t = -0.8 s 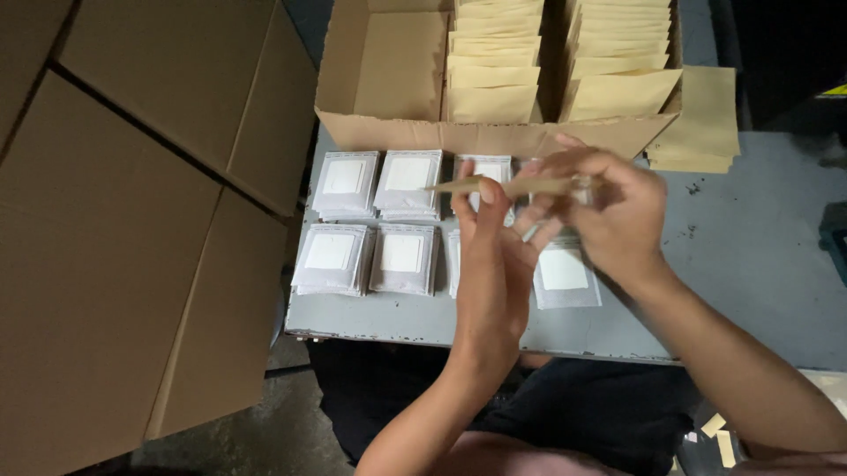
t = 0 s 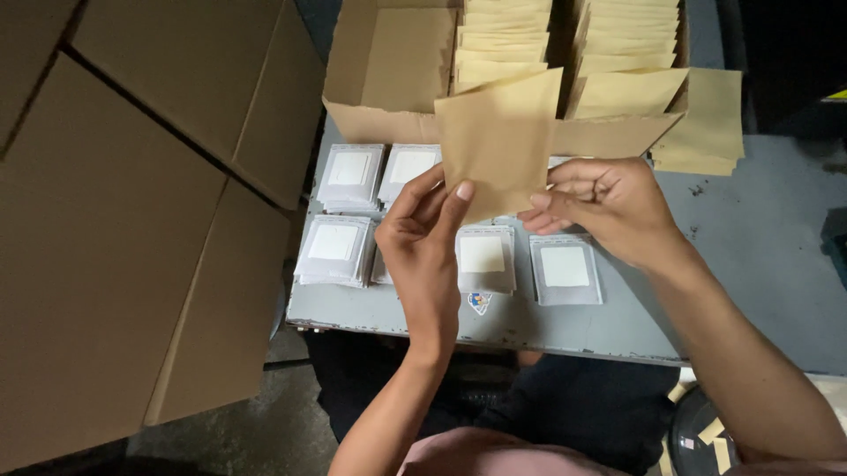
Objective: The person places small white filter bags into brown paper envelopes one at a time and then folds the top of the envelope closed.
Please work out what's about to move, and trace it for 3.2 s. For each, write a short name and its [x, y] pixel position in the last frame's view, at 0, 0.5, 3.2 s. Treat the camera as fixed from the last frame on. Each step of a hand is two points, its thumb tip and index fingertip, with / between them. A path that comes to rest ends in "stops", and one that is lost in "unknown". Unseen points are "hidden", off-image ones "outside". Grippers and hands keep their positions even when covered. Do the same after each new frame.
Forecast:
brown paper envelope: [498, 145] [525, 184] outside
left hand: [469, 188]/[460, 164] [507, 203]/[486, 161] outside/[359, 5]
right hand: [534, 206]/[525, 195] [553, 160]/[598, 182] outside

